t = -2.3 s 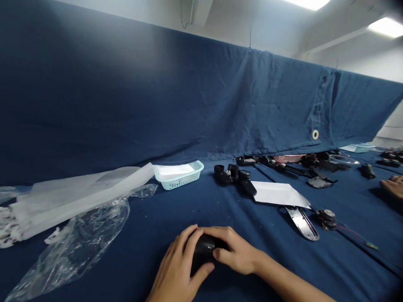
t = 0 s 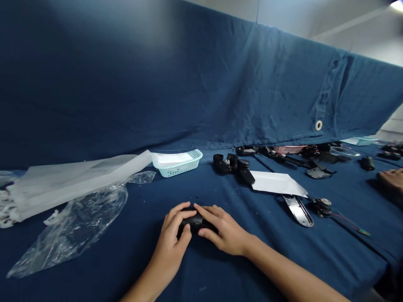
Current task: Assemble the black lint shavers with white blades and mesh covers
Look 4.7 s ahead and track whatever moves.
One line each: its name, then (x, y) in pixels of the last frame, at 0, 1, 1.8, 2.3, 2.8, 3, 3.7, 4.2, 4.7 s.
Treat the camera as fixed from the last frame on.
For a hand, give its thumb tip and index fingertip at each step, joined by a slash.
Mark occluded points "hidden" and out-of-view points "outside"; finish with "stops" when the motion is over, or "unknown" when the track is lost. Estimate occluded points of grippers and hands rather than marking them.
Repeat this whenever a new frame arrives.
black lint shaver: (196, 223) (193, 221) (195, 228) (196, 234) (190, 225) (190, 226) (193, 232) (192, 230) (190, 230)
left hand: (186, 222)/(194, 214) (184, 222)/(187, 207) unknown
right hand: (199, 234)/(194, 205) (207, 208)/(205, 200) (201, 205)/(205, 226) (198, 209)/(194, 227) (197, 232)/(186, 217) (201, 233)/(187, 219) (200, 236)/(189, 226) (196, 227)/(188, 220) (222, 188)/(208, 195)

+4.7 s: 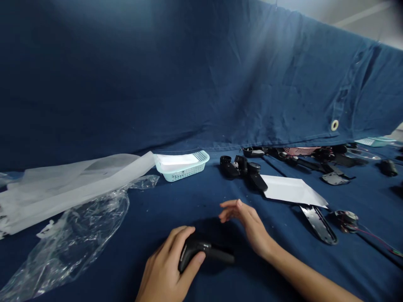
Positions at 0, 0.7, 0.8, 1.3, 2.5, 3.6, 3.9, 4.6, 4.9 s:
black lint shaver: (201, 250) (200, 237) (200, 240) (202, 233) (205, 244) (203, 245) (204, 249) (200, 250) (200, 252)
left hand: (196, 250)/(194, 228) (189, 247)/(184, 225) (188, 249)/(183, 225) (190, 249)/(184, 224) (186, 266)/(207, 254) (200, 256)/(185, 219) (209, 283)/(199, 227) (203, 278)/(199, 236) (186, 282)/(201, 239)
right hand: (237, 200)/(220, 207) (215, 258)/(208, 216) (215, 260)/(208, 217) (215, 258)/(212, 215) (218, 238)/(207, 252) (214, 264)/(205, 228) (218, 266)/(207, 238) (216, 263)/(205, 239) (217, 262)/(206, 239)

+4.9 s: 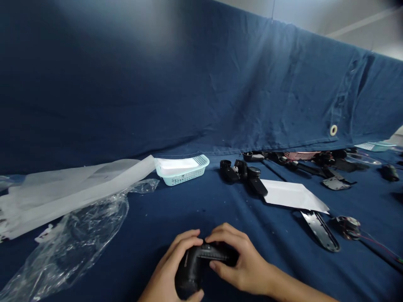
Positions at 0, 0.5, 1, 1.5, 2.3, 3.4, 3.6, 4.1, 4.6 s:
black lint shaver: (200, 258) (205, 258) (208, 254) (205, 252) (206, 253) (206, 255) (206, 254) (207, 254) (203, 253)
left hand: (185, 290)/(201, 245) (184, 276)/(205, 243) (185, 269)/(205, 240) (187, 268)/(204, 235) (187, 274)/(205, 237) (189, 271)/(207, 237) (189, 271)/(206, 238) (192, 272)/(206, 238) (195, 266)/(195, 232)
right hand: (216, 269)/(205, 246) (220, 261)/(209, 247) (219, 263)/(207, 238) (216, 255)/(208, 242) (215, 254)/(212, 246) (212, 255)/(211, 246) (213, 256)/(210, 245) (213, 256)/(212, 246) (215, 260)/(212, 247)

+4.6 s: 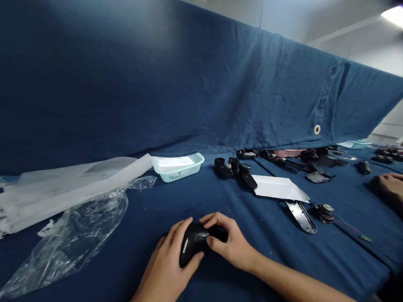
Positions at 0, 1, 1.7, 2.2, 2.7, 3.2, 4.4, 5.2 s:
black lint shaver: (199, 237) (195, 237) (192, 235) (192, 246) (189, 230) (190, 232) (187, 239) (187, 241)
left hand: (192, 250)/(191, 220) (182, 250)/(187, 217) (186, 243)/(184, 218) (189, 250)/(183, 222) (180, 235)/(177, 217) (182, 237)/(178, 217) (176, 229)/(170, 210) (188, 245)/(183, 226)
right hand: (209, 242)/(207, 232) (201, 264)/(194, 220) (200, 238)/(195, 223) (200, 237)/(190, 234) (200, 246)/(194, 220) (201, 244)/(196, 218) (199, 246)/(195, 227) (202, 238)/(195, 227)

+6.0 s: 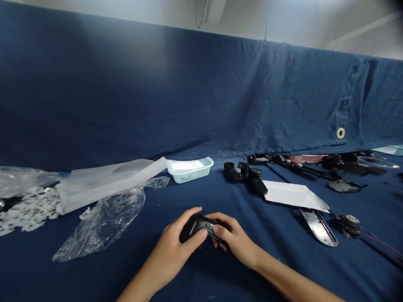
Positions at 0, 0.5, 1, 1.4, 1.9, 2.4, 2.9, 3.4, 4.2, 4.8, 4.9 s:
black lint shaver: (201, 227) (204, 233) (203, 234) (204, 226) (204, 225) (203, 231) (203, 236) (204, 237) (203, 236) stops
left hand: (205, 231)/(204, 211) (205, 232)/(207, 226) (204, 233)/(204, 222) (202, 227)/(195, 213) (200, 229)/(192, 212) (192, 218)/(188, 213) (195, 221)/(191, 216) (192, 220)/(190, 217) (190, 223)/(188, 216) (188, 229)/(184, 219) (187, 229)/(184, 219)
right hand: (210, 227)/(202, 221) (211, 235)/(201, 222) (212, 232)/(200, 222) (217, 218)/(207, 215) (220, 229)/(206, 215) (215, 237)/(201, 221) (213, 247)/(200, 239) (210, 243)/(200, 235) (211, 256)/(197, 227) stops

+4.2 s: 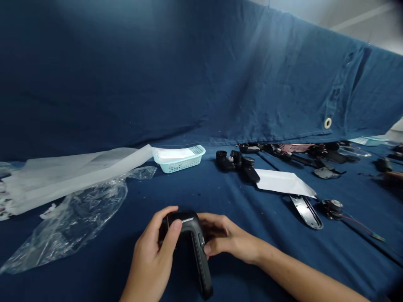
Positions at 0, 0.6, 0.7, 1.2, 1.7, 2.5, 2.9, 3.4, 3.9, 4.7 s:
black lint shaver: (193, 232) (191, 233) (191, 232) (189, 232) (189, 231) (187, 232) (186, 238) (193, 239) (192, 237) (192, 213)
left hand: (177, 219)/(175, 211) (175, 227)/(171, 215) (175, 227)/(170, 215) (172, 228)/(169, 216) (174, 230)/(170, 215) (170, 211)/(173, 214) (176, 211)/(180, 219) (181, 218)/(181, 218) (180, 225)/(176, 220) (190, 226)/(183, 205)
right hand: (203, 255)/(186, 223) (205, 255)/(186, 221) (204, 253)/(185, 221) (203, 252)/(182, 225) (203, 249)/(184, 224) (205, 214)/(200, 215) (229, 185)/(230, 191) (199, 232)/(196, 214) (201, 233)/(186, 232) (201, 210)/(198, 200)

